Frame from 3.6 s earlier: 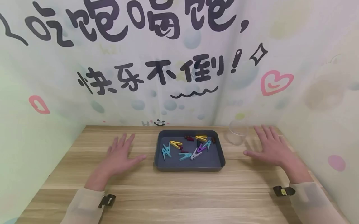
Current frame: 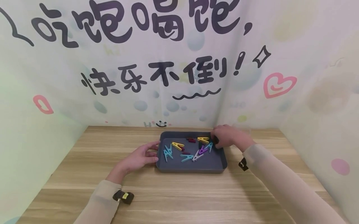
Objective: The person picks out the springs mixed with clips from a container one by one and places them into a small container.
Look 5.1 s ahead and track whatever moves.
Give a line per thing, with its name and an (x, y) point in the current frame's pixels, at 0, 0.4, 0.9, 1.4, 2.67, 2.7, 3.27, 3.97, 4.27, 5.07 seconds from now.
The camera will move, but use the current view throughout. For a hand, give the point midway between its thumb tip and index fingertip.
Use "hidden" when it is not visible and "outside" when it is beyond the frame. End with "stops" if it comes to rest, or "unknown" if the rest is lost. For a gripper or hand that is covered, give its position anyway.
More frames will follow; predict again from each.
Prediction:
brown spring: (215, 141) (215, 141) (215, 137) (220, 132) (242, 128) (241, 128) (236, 139) hidden hidden hidden
right hand: (215, 144) (216, 144) (215, 139) (220, 133) (241, 128) (241, 128) (239, 126) (226, 126) (218, 129) (206, 137)

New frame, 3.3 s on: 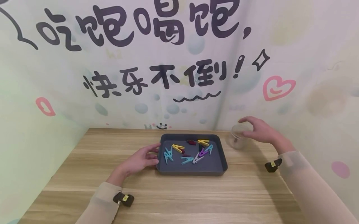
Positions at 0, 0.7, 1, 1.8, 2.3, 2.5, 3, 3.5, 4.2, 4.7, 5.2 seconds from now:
brown spring: (202, 146) (202, 146) (202, 146) (202, 146) (202, 146) (202, 146) (201, 144) (201, 143) (204, 140) (209, 137) (217, 134)
right hand: (239, 128) (226, 128) (218, 131) (206, 139) (202, 143) (202, 144) (202, 146) (202, 145) (206, 141) (209, 137) (216, 134)

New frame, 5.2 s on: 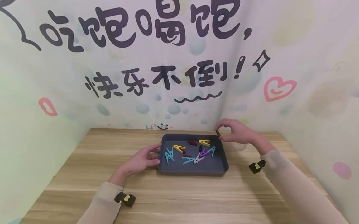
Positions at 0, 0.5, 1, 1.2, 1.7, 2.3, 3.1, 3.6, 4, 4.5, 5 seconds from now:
brown spring: (218, 134) (228, 130) (237, 129) (241, 129) (246, 131) (240, 146) stops
right hand: (217, 135) (226, 131) (237, 130) (240, 130) (244, 132) (242, 129) (221, 131) (209, 134) (204, 138) (202, 143) (200, 146)

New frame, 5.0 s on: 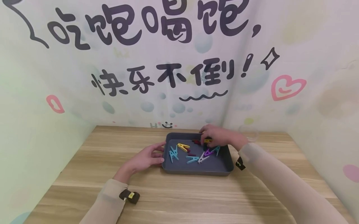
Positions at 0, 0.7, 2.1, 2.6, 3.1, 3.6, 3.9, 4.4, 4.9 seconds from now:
dark green spring: (205, 147) (205, 147) (214, 134) (224, 131) (238, 129) (248, 128) (249, 146) stops
right hand: (205, 145) (205, 147) (214, 135) (225, 132) (238, 130) (248, 130) (249, 129) (242, 128) (227, 129)

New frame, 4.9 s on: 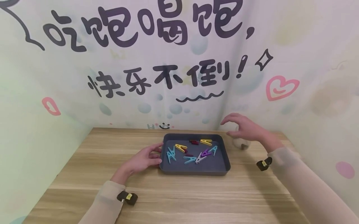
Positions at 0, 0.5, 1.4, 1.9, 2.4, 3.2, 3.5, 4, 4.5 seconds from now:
red spring: (189, 155) (189, 155) (189, 155) (189, 155) (188, 155) (188, 155) (190, 152) (197, 146) (207, 142)
right hand: (223, 129) (206, 136) (189, 149) (189, 154) (188, 156) (188, 156) (190, 152) (196, 146) (206, 142)

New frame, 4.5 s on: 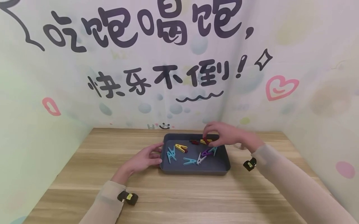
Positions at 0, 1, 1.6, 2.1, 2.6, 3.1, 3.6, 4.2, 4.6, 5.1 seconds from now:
red spring: (206, 141) (236, 129) (249, 127) (241, 143) (241, 143) (241, 143) (241, 143) hidden hidden hidden
right hand: (206, 142) (234, 131) (245, 129) (246, 127) (242, 126) (227, 127) (212, 129) (198, 135) (194, 138) (192, 140)

